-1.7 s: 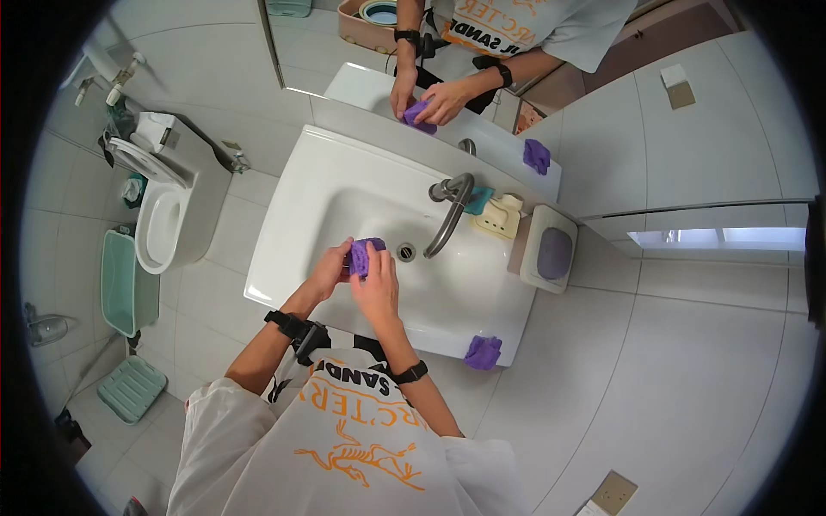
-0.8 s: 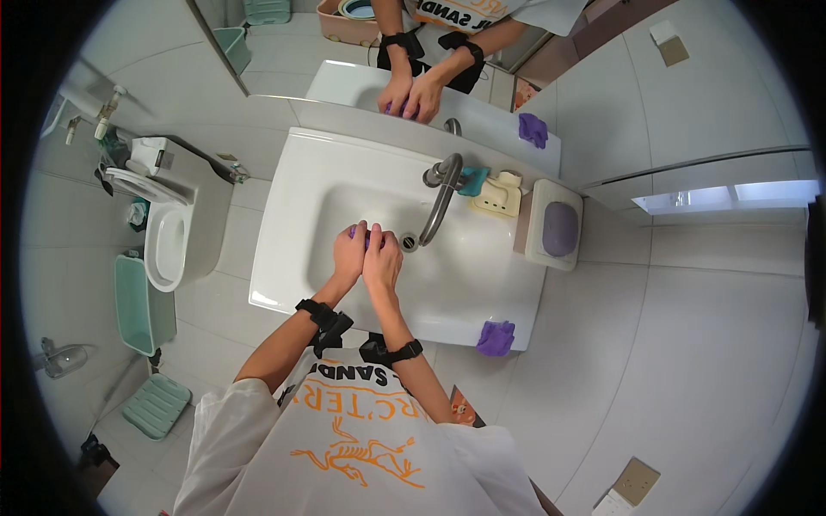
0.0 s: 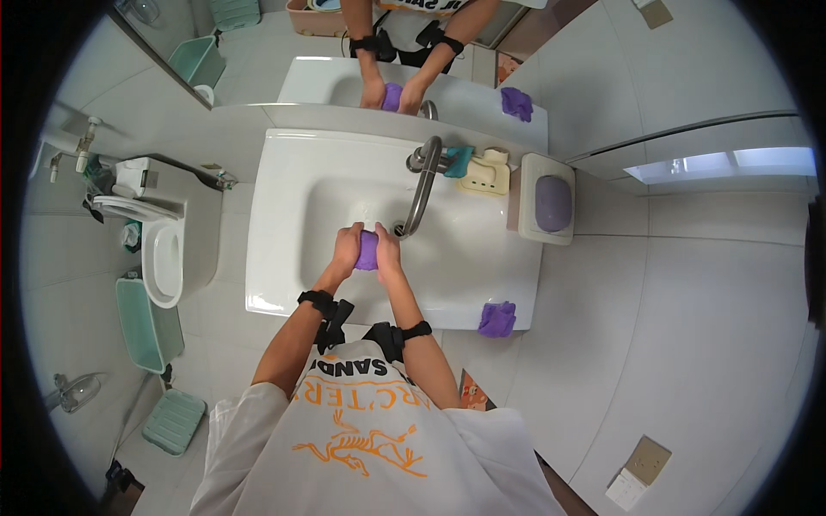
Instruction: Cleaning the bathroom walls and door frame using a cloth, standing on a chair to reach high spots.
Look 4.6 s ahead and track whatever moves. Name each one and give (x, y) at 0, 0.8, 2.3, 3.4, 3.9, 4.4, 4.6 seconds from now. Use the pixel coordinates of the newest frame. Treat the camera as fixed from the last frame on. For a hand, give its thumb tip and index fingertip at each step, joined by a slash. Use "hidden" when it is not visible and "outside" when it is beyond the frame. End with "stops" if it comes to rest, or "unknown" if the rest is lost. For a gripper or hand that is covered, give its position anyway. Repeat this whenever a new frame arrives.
purple cloth: (366, 250) (354, 243) hidden (656, 512) outside outside hidden
left hand: (361, 222)/(364, 235) (342, 218)/(349, 225) (398, 260)/(400, 258) (451, 303)/(454, 301) (444, 296)/(444, 295) (464, 311)/(465, 305) (470, 330)/(473, 327)
right hand: (381, 222)/(372, 235) (360, 230)/(363, 230) unknown

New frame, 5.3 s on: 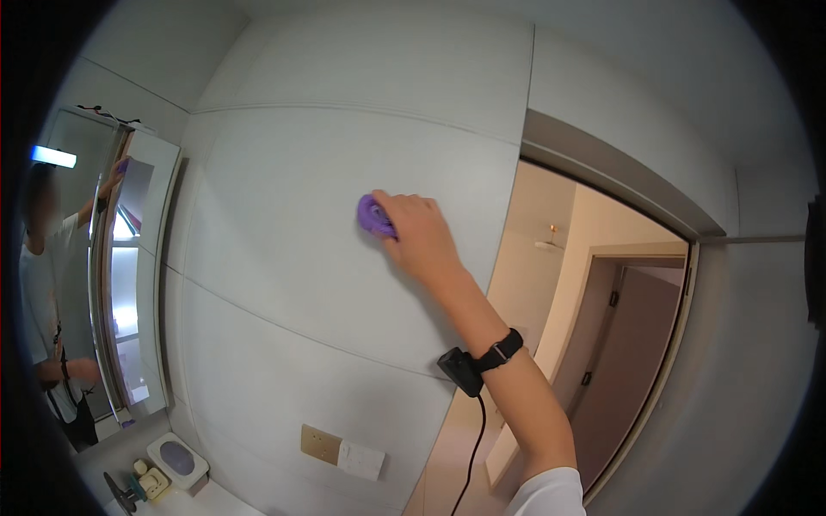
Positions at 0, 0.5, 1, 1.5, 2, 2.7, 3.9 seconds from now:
purple cloth: (376, 217) (507, 125) (486, 152) (263, 278) (309, 152) (250, 142) (197, 145)
left hand: outside (160, 386)/(169, 377) (270, 371)/(257, 324) (261, 390)/(257, 345) (269, 413)/(262, 374) (272, 418)/(263, 380) (150, 370)/(149, 341)
right hand: (387, 232)/(381, 195) (507, 135)/(521, 114) (493, 166)/(499, 131) (273, 285)/(259, 269) (316, 159)/(313, 137) (261, 146)/(256, 125) (193, 159)/(201, 147)

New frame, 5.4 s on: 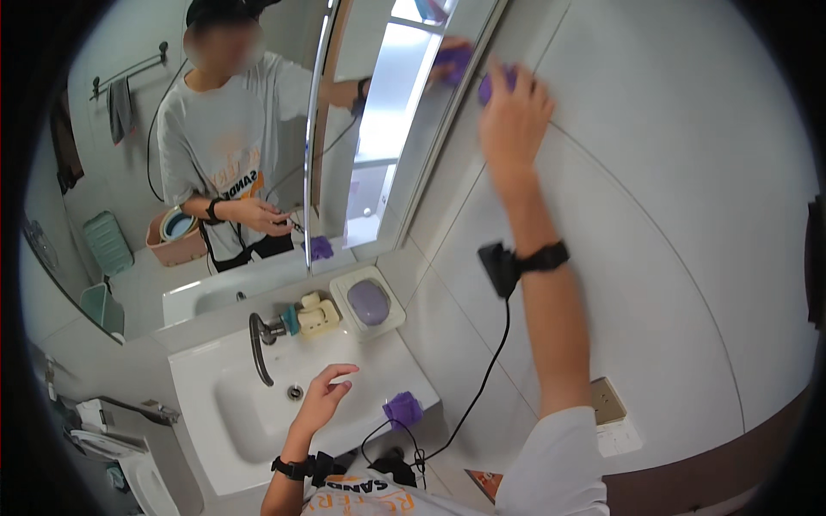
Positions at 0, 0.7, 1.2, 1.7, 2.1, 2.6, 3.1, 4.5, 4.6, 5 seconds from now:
purple cloth: (497, 85) (434, 260) (676, 34) (520, 128) (515, 258) (536, 264) (528, 284) (482, 322) (483, 323) (610, 313)
left hand: (351, 385)/(358, 371) (370, 398)/(378, 388) (398, 408)/(407, 402) (409, 363)/(420, 343) (502, 263)/(508, 229) (520, 267)/(528, 252) (503, 275)/(525, 276) (447, 296)/(473, 285) (451, 294)/(477, 283) (598, 403)/(635, 304)
right hand: (494, 89)/(496, 65) (438, 273)/(436, 253) (713, 50)/(710, 17) (556, 110)/(559, 107) (538, 206)/(543, 212) (567, 272)/(574, 247) (572, 291)/(576, 263) (530, 325)/(539, 293) (524, 330)/(528, 294) (589, 343)/(619, 304)

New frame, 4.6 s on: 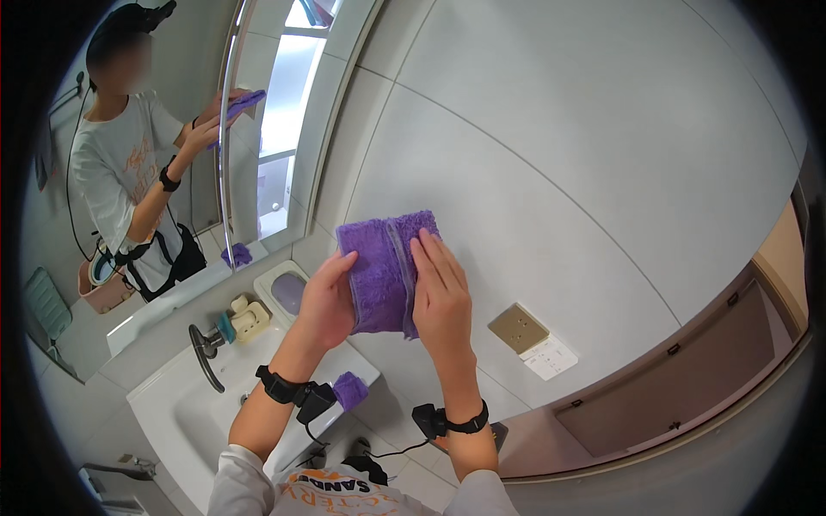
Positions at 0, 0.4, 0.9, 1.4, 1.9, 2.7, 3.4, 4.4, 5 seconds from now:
purple cloth: (387, 273) (491, 235) (582, 119) (387, 137) (479, 52) (380, 235) (566, 179) (732, 225) (646, 296)
left hand: (353, 253)/(375, 241) (495, 305)/(509, 221) (443, 227)/(447, 181) (367, 306)/(374, 288) (353, 323)/(357, 308) (339, 356)/(347, 344) (373, 360)/(380, 352) (402, 376)/(409, 367) (419, 393)/(426, 381)
right hand: (425, 273)/(420, 240) (480, 266)/(505, 232) (572, 98)/(608, 84) (370, 141)/(377, 104) (459, 47)/(478, 15) (398, 232)/(391, 201) (541, 170)/(571, 128) (732, 198)/(753, 189) (640, 286)/(666, 263)

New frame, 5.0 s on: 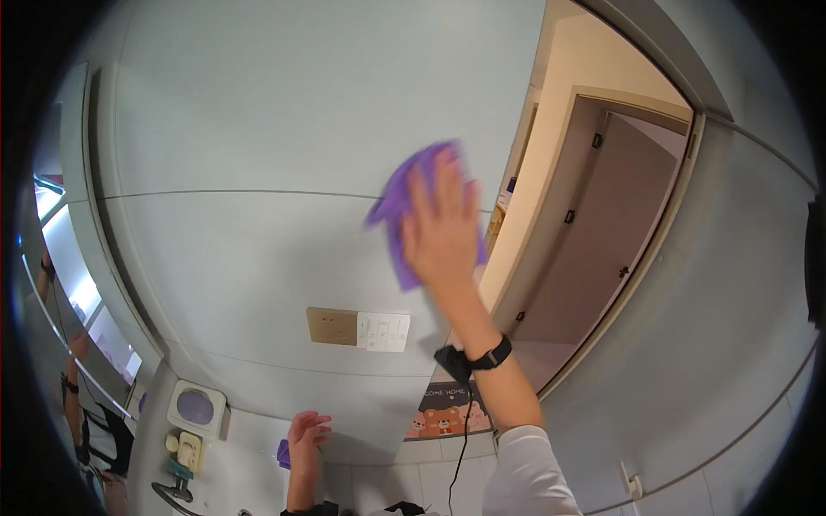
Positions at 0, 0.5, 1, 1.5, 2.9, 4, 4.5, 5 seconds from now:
purple cloth: (427, 214) (443, 277) (438, 292) (447, 172) (443, 291) (393, 376) (289, 355) (218, 347)
left hand: (320, 429)/(319, 415) (387, 435)/(386, 422) (383, 450)/(383, 439) (380, 444)/(379, 433) (364, 450)/(368, 441) (356, 457)/(360, 453) (317, 462)/(319, 457) (263, 483)/(264, 475)
right hand: (414, 210)/(426, 167) (436, 278)/(464, 245) (427, 286)/(462, 253) (409, 168)/(447, 121) (425, 286)/(448, 260) (385, 387)/(375, 377) (280, 372)/(268, 360) (213, 362)/(203, 348)

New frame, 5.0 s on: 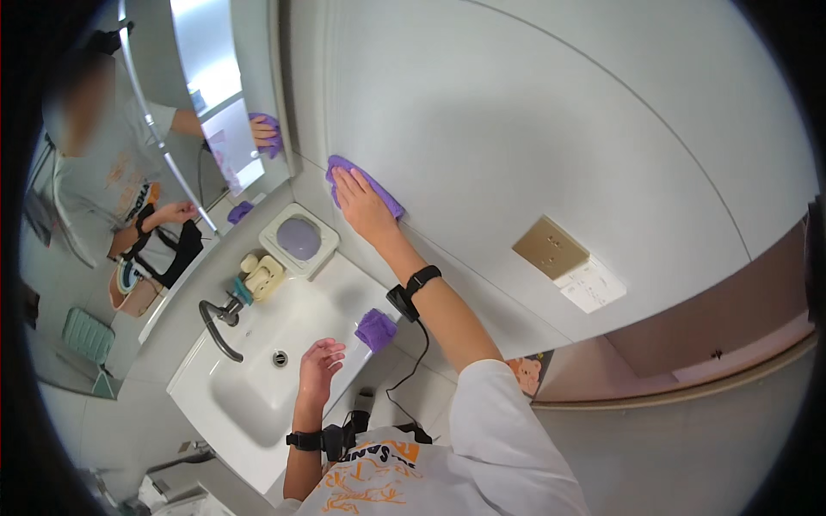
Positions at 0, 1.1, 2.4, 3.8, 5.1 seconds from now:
purple cloth: (361, 188) (599, 310) hidden (710, 250) (531, 329)
left hand: (330, 349)/(335, 341) (486, 327)/(491, 310) unknown
right hand: (347, 201)/(342, 182) (581, 320)/(591, 316) unknown

